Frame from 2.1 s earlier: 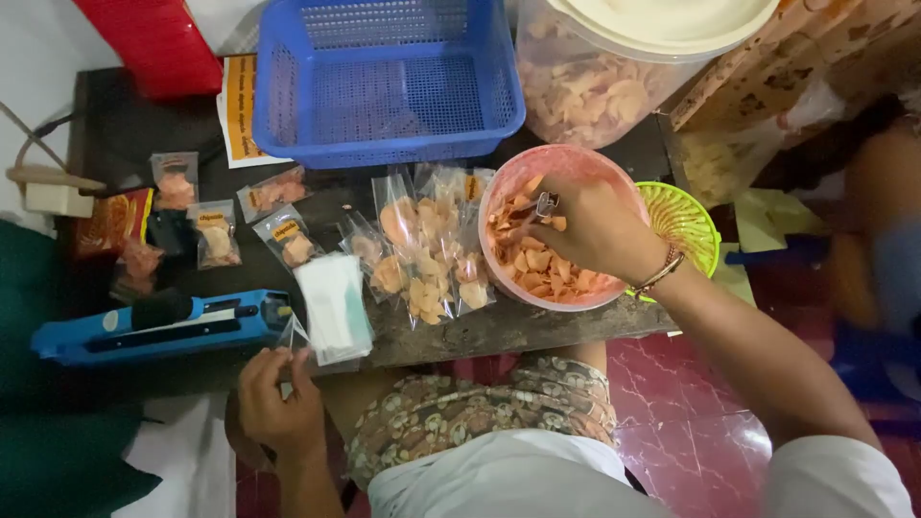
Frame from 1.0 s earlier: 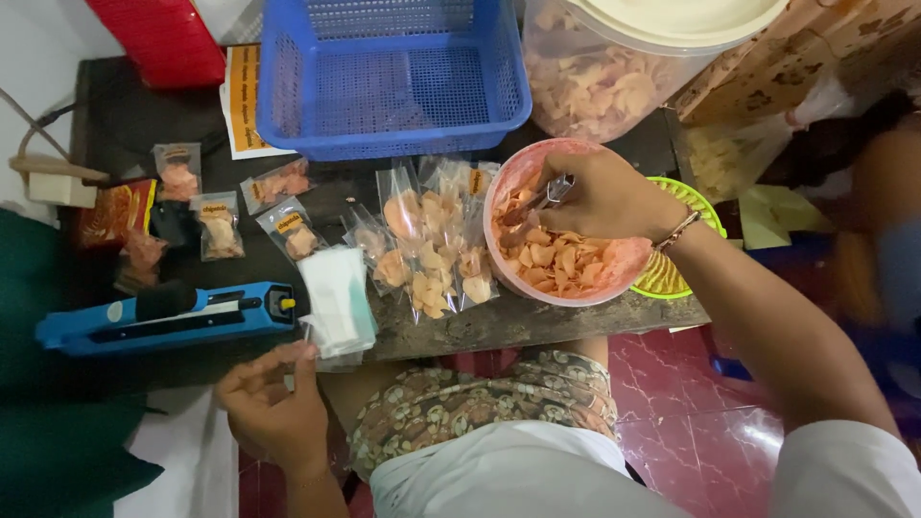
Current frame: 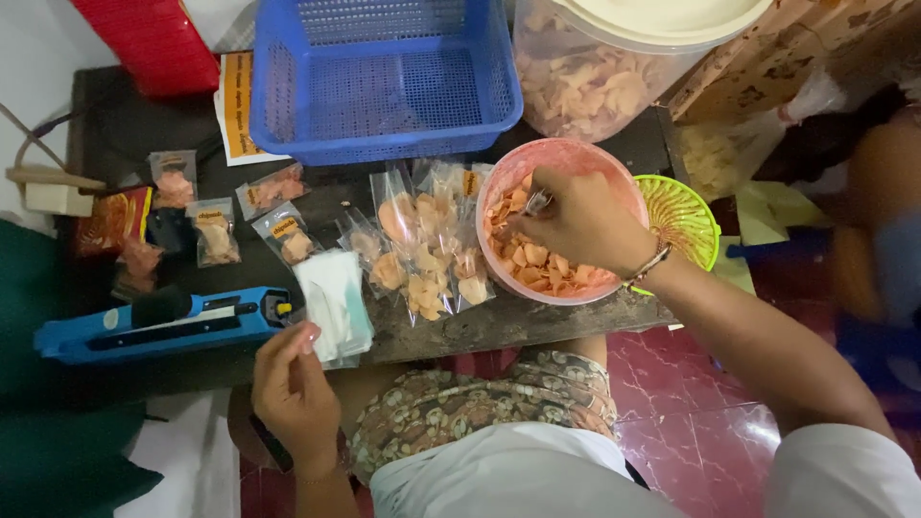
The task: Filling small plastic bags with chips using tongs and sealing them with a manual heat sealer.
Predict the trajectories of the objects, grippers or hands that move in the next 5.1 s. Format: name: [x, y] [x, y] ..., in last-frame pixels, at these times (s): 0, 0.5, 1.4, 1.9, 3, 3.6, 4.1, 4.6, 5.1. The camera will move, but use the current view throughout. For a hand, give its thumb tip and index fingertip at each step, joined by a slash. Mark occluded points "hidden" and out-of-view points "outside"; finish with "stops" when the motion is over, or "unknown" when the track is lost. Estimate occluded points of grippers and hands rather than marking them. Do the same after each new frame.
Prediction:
metal tongs: [531, 207] [531, 216] [543, 212] [540, 225] [595, 196] [674, 219] stops
small clear plastic bag: [302, 342] [364, 307] [409, 305] [419, 305] [446, 303] [495, 277] stops
pale orange chip: hidden hidden hidden hidden [518, 218] [553, 230] [556, 236] [557, 240] [563, 245]
left hand: [306, 345]/[310, 327] [375, 314]/[346, 313] [423, 305]/[405, 321] [437, 312]/[400, 323] [457, 302]/[445, 311] [501, 280]/[492, 279] [497, 280]/[489, 278] [487, 276]/[487, 283] [480, 274]/[483, 278]
right hand: [514, 221]/[543, 212] [508, 235]/[536, 215] [530, 240]/[538, 212] [530, 251]/[533, 219] [595, 211]/[606, 183] [692, 219]/[697, 196] [692, 223]/[695, 200] [687, 224]/[689, 198] [696, 228]/[692, 202]

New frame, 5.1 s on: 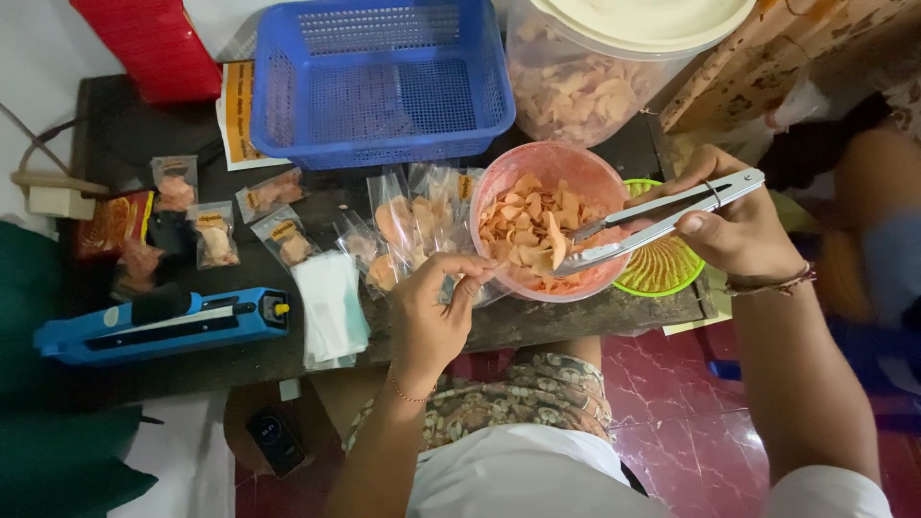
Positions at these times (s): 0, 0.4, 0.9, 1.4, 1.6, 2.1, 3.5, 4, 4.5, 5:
metal tongs: [658, 219] [656, 223] [655, 229] [657, 234] [657, 229] [658, 219] [658, 182] [674, 187] [724, 159] [586, 195]
small clear plastic bag: [488, 279] [490, 283] [496, 283] [500, 282] [498, 280] [507, 270] [534, 240] [558, 243] [497, 228] [411, 239]
pale orange chip: [555, 242] [551, 244] [543, 252] [546, 263] [550, 259] [544, 252] [558, 209] [564, 222] [493, 223] [404, 236]
left hand: [475, 270]/[478, 273] [485, 273]/[483, 274] [502, 276]/[497, 272] [498, 275]/[493, 271] [495, 276]/[488, 272] [507, 268]/[508, 265] [565, 251]/[557, 205] [585, 268]/[589, 211] [516, 244]/[521, 203] [428, 253]/[426, 205]
right hand: [682, 223]/[678, 198] [676, 228]/[679, 201] [668, 238]/[672, 207] [671, 246]/[673, 217] [670, 238]/[673, 214] [667, 237]/[675, 205] [659, 190]/[680, 173] [680, 199]/[685, 171] [727, 163]/[749, 142] [574, 213]/[584, 186]

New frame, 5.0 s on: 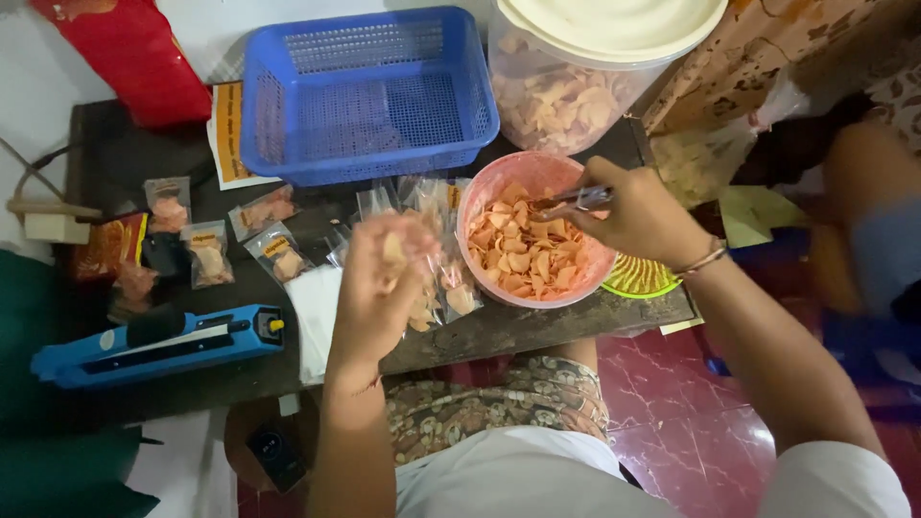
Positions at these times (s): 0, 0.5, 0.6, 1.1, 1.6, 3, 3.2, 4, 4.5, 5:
metal tongs: [571, 201] [553, 189] [548, 193] [557, 193] [625, 227] [538, 201] [535, 192] [546, 189] [597, 188] [586, 220]
small clear plastic bag: [400, 252] [375, 294] [380, 296] [389, 301] [454, 279] [394, 306] [390, 308] [393, 308] [435, 288] [449, 285]
pale orange chip: [393, 249] [368, 292] [372, 294] [383, 299] [446, 277] [386, 305] [382, 307] [386, 307] [427, 286] hidden
small orange chip: hidden hidden hidden hidden hidden hidden hidden hidden [486, 236] [457, 269]
left hand: [417, 265]/[413, 218] [390, 307]/[374, 266] [394, 306]/[380, 269] [401, 310]/[391, 274] [461, 288]/[458, 254] [408, 309]/[400, 281] [402, 311]/[397, 281] [407, 312]/[400, 282] [452, 298]/[441, 260] [468, 293]/[454, 253]
right hand: [560, 219]/[569, 192] [543, 197]/[563, 181] [535, 203]/[555, 187] [549, 201]/[568, 183] [621, 245]/[642, 221] [530, 218]/[535, 190] [524, 212]/[528, 182] [547, 195]/[550, 172] [592, 204]/[618, 186] [596, 230]/[608, 198]

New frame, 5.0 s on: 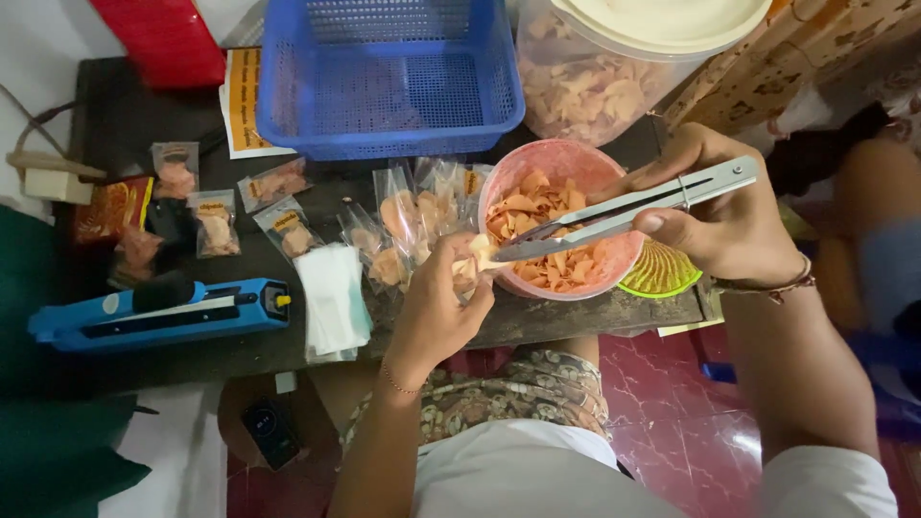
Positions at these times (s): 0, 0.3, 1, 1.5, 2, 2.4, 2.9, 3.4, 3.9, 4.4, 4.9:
metal tongs: [625, 211] [616, 207] [611, 244] [573, 260] [684, 200] [669, 244] [653, 261] [660, 266] [650, 256] [620, 224] [571, 177]
small clear plastic bag: [468, 270] [469, 272] [481, 272] [487, 282] [408, 282] [379, 277] [394, 293] stops
left hand: [489, 280]/[477, 239] [492, 283]/[484, 245] [498, 286]/[494, 251] [506, 292]/[516, 259] [413, 249]/[428, 259] [374, 262]/[376, 251] [353, 286]/[328, 262] [337, 369]/[361, 361] [346, 342]/[311, 323] [373, 341]/[338, 314] [368, 358]/[342, 324]
right hand: [636, 222]/[649, 190] [630, 208]/[635, 184] [618, 273]/[623, 225] [572, 285]/[572, 252] [695, 205]/[712, 183] [689, 250]/[702, 250] [673, 264]/[685, 267] [666, 276]/[688, 277] [659, 272]/[706, 267] [613, 235]/[624, 212] [566, 191]/[571, 164]

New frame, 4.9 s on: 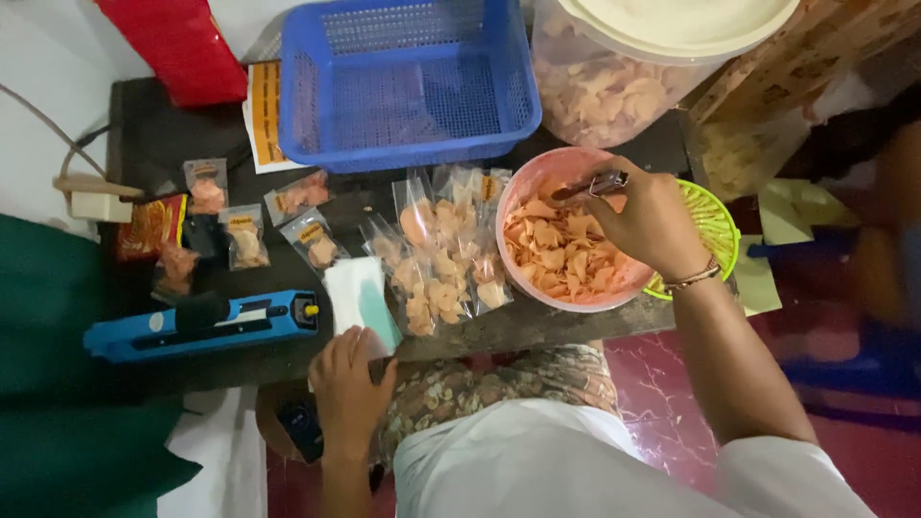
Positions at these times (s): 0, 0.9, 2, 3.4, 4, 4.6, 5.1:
metal tongs: [590, 187] [588, 186] [702, 236] [653, 282] [655, 283] [649, 288] [647, 294]
small clear plastic bag: hidden [366, 345] [318, 321] [502, 301] [505, 312] [486, 302] [494, 320]
curled orange chip: hidden hidden [600, 224] [542, 288] [542, 287] [527, 295] [530, 313]
left hand: [392, 363]/[367, 331] [378, 364]/[376, 348] [303, 341]/[304, 324] [522, 314]/[484, 324] [511, 314]/[507, 309] [502, 302]/[499, 300] [524, 337]/[501, 291]
right hand: [585, 201]/[590, 173] [585, 198]/[598, 168] [728, 239]/[739, 233] [692, 284]/[694, 264] [694, 286]/[696, 268] [682, 294]/[689, 274] [677, 299]/[681, 274]

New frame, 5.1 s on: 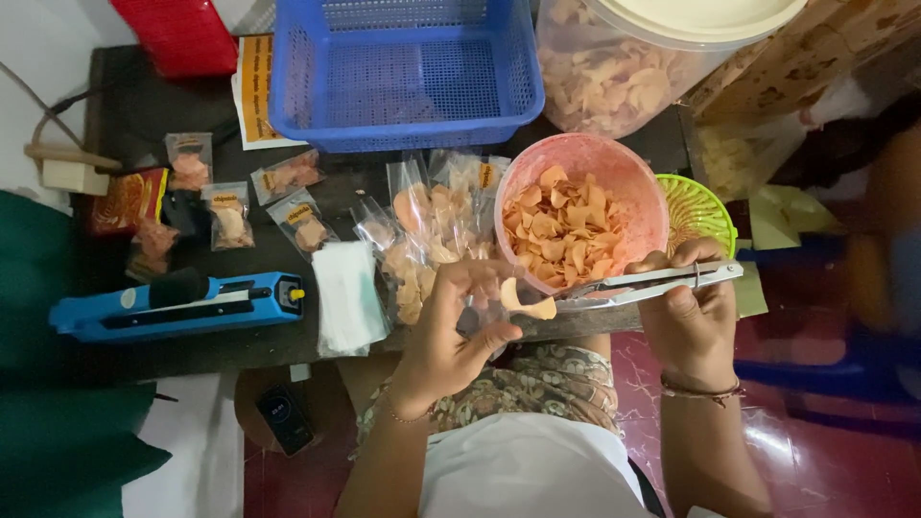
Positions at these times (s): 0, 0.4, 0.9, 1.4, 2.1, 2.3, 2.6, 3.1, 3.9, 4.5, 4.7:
metal tongs: [648, 285] [632, 291] [636, 287] [659, 278] [652, 249] [662, 257] [671, 271] [651, 265] [631, 268] [621, 288] [623, 291]
small clear plastic bag: [491, 307] [496, 317] [497, 318] [486, 316] [482, 317] [480, 318] [475, 323] [474, 299] [474, 297] [479, 300] [483, 301]
curled orange chip: [525, 302] [526, 323] [528, 325] [515, 317] [509, 295] [507, 295] [496, 283] [498, 288] stops
left hand: [522, 324]/[499, 276] [521, 352]/[506, 304] [521, 344]/[500, 301] [520, 342]/[504, 295] [496, 312]/[491, 304] [495, 311]/[487, 307] [491, 306]/[489, 297] [512, 318]/[485, 280] [522, 332]/[500, 285] [498, 307]/[496, 268] [501, 307]/[503, 268]
right hand: [678, 290]/[683, 265] [666, 293]/[665, 270] [666, 291]/[669, 266] [669, 290]/[689, 260] [660, 265]/[680, 226] [670, 277]/[694, 231] [682, 294]/[710, 248] [660, 283]/[681, 244] [641, 284]/[662, 250] [627, 307]/[649, 274] [630, 312]/[644, 285]

